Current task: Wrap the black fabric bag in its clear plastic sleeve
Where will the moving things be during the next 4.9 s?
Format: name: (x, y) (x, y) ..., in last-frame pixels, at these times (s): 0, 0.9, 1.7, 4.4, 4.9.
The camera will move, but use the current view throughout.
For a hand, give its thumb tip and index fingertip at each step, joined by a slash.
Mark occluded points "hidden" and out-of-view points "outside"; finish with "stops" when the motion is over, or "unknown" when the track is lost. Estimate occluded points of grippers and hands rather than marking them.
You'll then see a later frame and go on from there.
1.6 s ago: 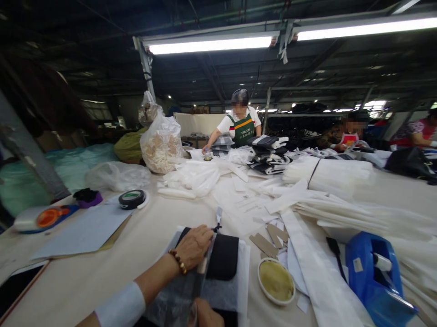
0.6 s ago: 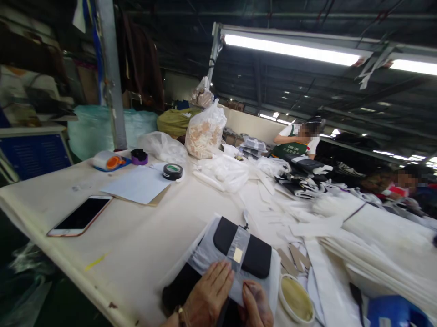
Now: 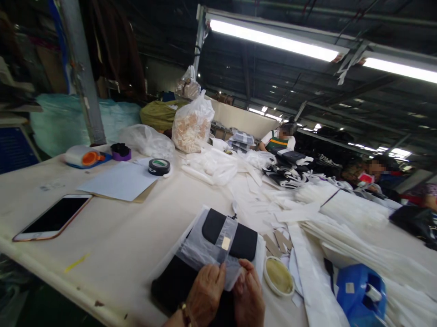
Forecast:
black fabric bag: (210, 265) (209, 272) (210, 274) (209, 268) (208, 268)
right hand: (248, 273)/(241, 264) (264, 326)/(253, 290) (289, 323)/(286, 326) (210, 263)/(216, 273) (209, 262)/(213, 269)

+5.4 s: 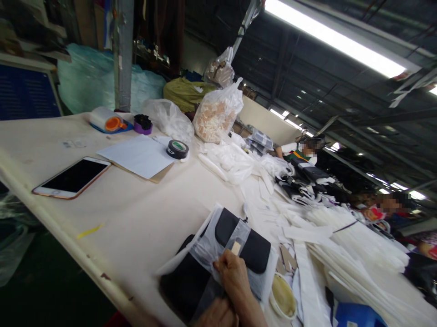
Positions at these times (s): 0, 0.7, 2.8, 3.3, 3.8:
left hand: (235, 317)/(237, 306) (227, 307)/(227, 282) unknown
right hand: (219, 264)/(223, 268) (220, 264)/(220, 270) outside outside (226, 279)/(224, 290)

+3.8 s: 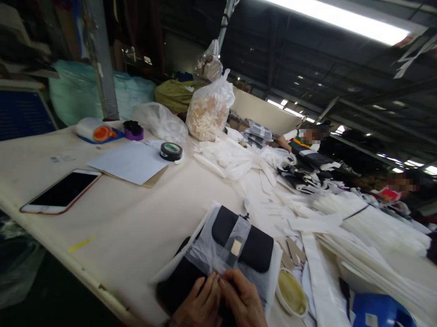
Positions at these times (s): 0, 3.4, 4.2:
right hand: (223, 283)/(221, 295) (220, 289)/(219, 301) (201, 259)/(209, 272)

